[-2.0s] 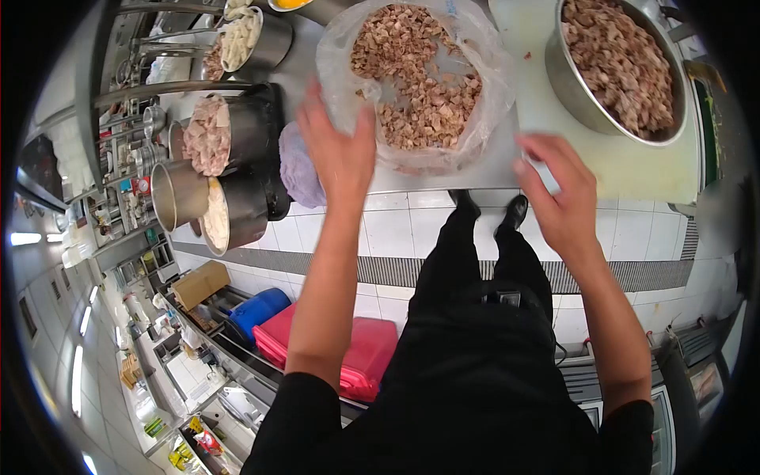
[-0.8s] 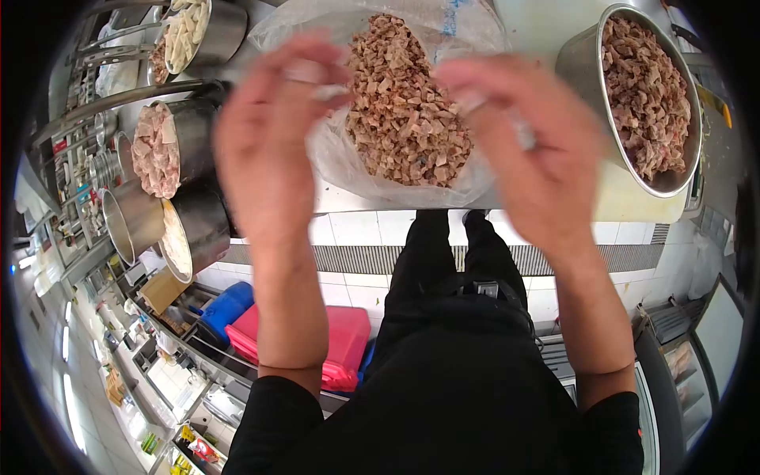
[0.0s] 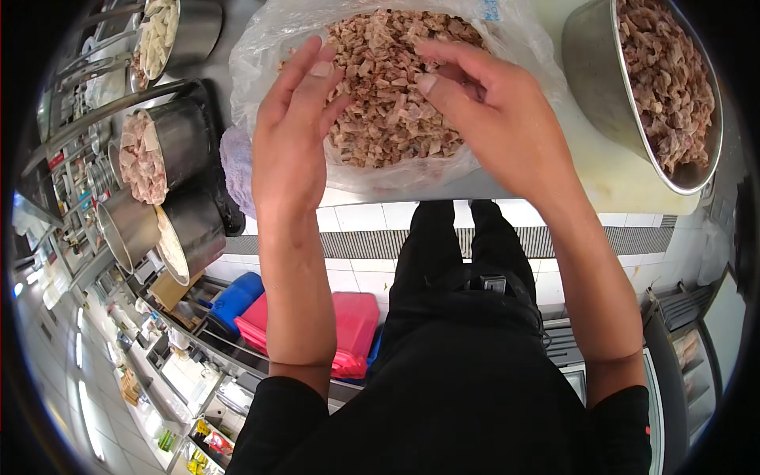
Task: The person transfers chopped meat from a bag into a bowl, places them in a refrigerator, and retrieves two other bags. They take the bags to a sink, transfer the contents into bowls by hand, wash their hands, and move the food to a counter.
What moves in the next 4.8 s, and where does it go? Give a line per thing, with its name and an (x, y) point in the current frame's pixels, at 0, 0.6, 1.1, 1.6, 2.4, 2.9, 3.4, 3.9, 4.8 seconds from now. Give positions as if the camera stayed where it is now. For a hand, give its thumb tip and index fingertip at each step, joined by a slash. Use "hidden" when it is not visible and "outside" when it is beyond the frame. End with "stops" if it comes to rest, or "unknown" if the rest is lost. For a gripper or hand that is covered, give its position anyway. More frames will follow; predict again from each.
left hand: (318, 65)/(317, 47) (332, 39)/(351, 30) (322, 25)/(340, 15) (314, 23)/(332, 10) unknown
right hand: (433, 82)/(435, 62) (394, 10)/(415, 14) (358, 15)/(380, 3) (338, 15)/(344, 4) unknown

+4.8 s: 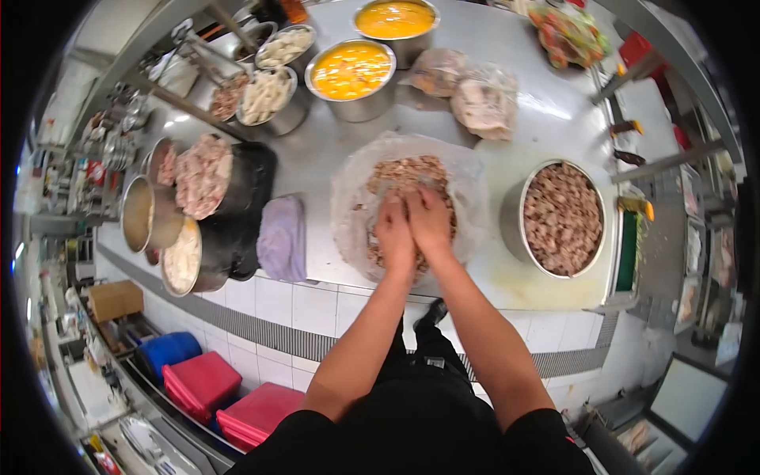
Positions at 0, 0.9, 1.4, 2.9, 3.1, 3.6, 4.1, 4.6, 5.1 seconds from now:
small steel bowl of chopped meat: (228, 97) (228, 97) (228, 97) (166, 87) (120, 120) (129, 228) (195, 194) (149, 106) (222, 91)
left hand: (394, 196)/(399, 190) (602, 191)/(606, 192) (566, 224)/(569, 195) (165, 95)/(167, 94) (116, 135)/(121, 130) (140, 260)/(136, 242) (207, 226)/(195, 198) (158, 113)/(154, 114) (184, 102)/(185, 105)
right hand: (411, 189)/(412, 186) (622, 199)/(610, 190) (601, 217)/(607, 190) (422, 280)/(423, 273) (428, 271)/(429, 263) (422, 258)/(424, 244) (448, 283)/(447, 273) (432, 283)/(432, 275) (442, 244)/(481, 217)

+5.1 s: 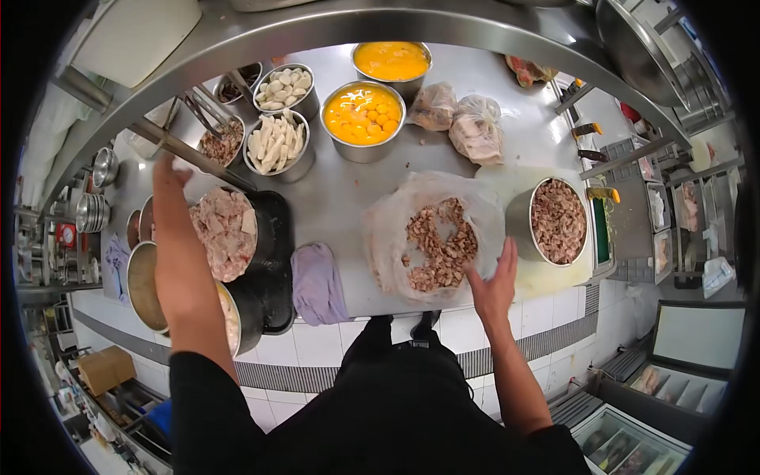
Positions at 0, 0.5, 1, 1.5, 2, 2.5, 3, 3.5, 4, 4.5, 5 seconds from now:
clear plastic bag of chopped meat: (436, 240) (433, 236) (500, 246) (444, 236) (433, 233) (425, 238) (416, 220) (411, 236) (426, 228) (417, 220) (547, 325)
left hand: (174, 152)/(173, 156) (387, 257)/(372, 237) (523, 238)/(515, 216) (538, 233)/(521, 207) (443, 224)/(422, 196) (431, 220)/(434, 206) (416, 188)/(419, 186) (422, 200)/(422, 198) (443, 244)/(443, 229) (442, 249)/(447, 236) (591, 235)/(592, 211)
right hand: (479, 262)/(508, 236) (504, 207)/(501, 192) (578, 210)/(560, 183) (435, 233)/(448, 188) (429, 189)/(431, 178) (451, 225)/(447, 203) (459, 197)/(462, 191) (448, 220)/(448, 220) (446, 216)/(451, 203) (432, 244)/(434, 222) (574, 344)/(579, 334)

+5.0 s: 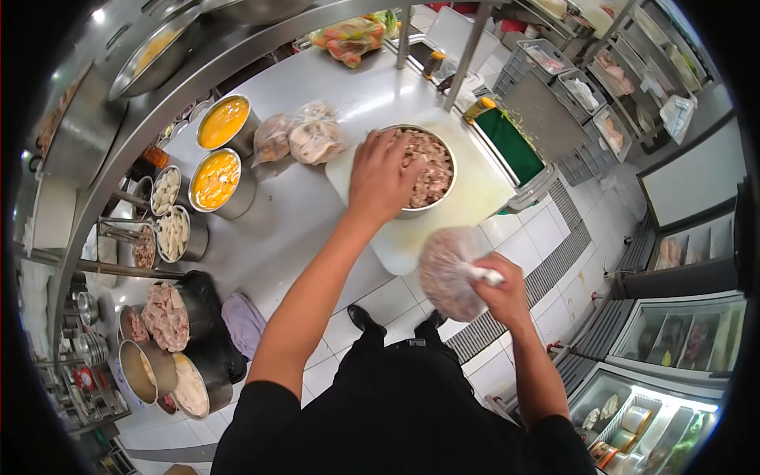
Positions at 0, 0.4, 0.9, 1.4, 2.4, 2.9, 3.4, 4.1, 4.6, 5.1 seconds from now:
clear plastic bag of chopped meat: (454, 271) (572, 317) (592, 319) (616, 298) (649, 274) (674, 245) (694, 270) hidden hidden hidden
large steel bowl of chopped meat: (416, 170) (402, 170) (381, 170) (555, 120) (641, 160) (660, 176) (669, 193) (687, 269) stops
left hand: (410, 159)/(400, 136) (430, 139)/(407, 117) (381, 191)/(375, 190) (572, 118)/(571, 118) (646, 153)/(647, 153) (663, 165)/(663, 166) (672, 183)/(671, 185) (690, 258)/(688, 259) (683, 249)/(679, 250) (674, 154)/(672, 156)
right hand: (474, 279)/(473, 265) (580, 318)/(583, 313) (604, 319)/(604, 316) (620, 302)/(620, 301) (651, 277)/(650, 278) (677, 249)/(676, 252) (696, 273)/(695, 276) (653, 270)/(649, 270) (658, 264)/(655, 263) (654, 253)/(651, 254)

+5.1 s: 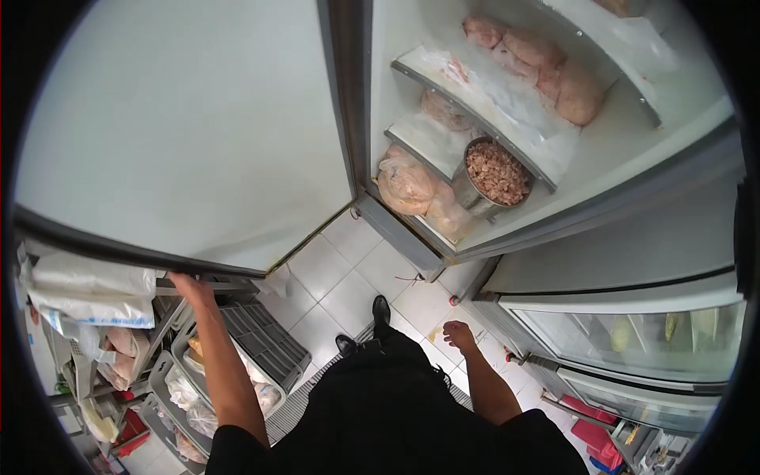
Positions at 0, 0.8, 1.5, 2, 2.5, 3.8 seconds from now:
grey refrigerator door: (190, 137) (186, 120) (294, 21) (512, 62) (383, 116) outside
left hand: (174, 262)/(180, 254) (214, 315)/(229, 302) (364, 356)/(371, 344) (332, 383)/(329, 379) (365, 452)/(368, 452) outside
right hand: (444, 322)/(443, 324) (423, 343)/(422, 337) (396, 394)/(428, 340) (536, 279)/(557, 265) (549, 254)/(544, 259) (446, 310)/(452, 305)

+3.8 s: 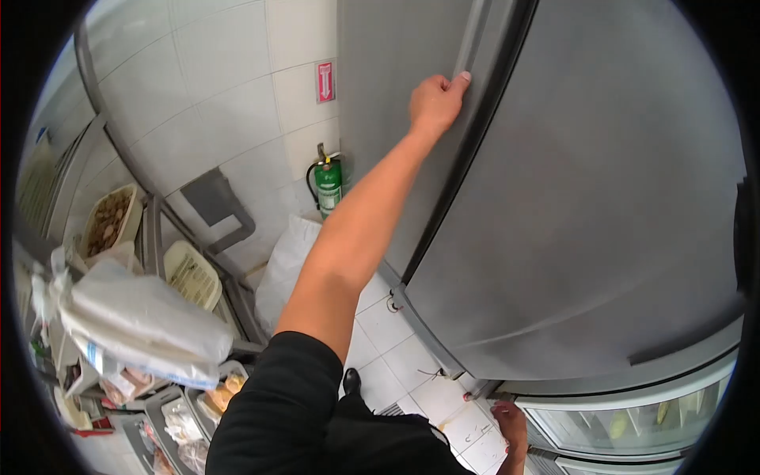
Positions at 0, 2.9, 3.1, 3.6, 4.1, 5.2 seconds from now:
grey refrigerator door: (582, 190) (634, 403) (635, 324) (448, 361) (318, 258) (372, 277)

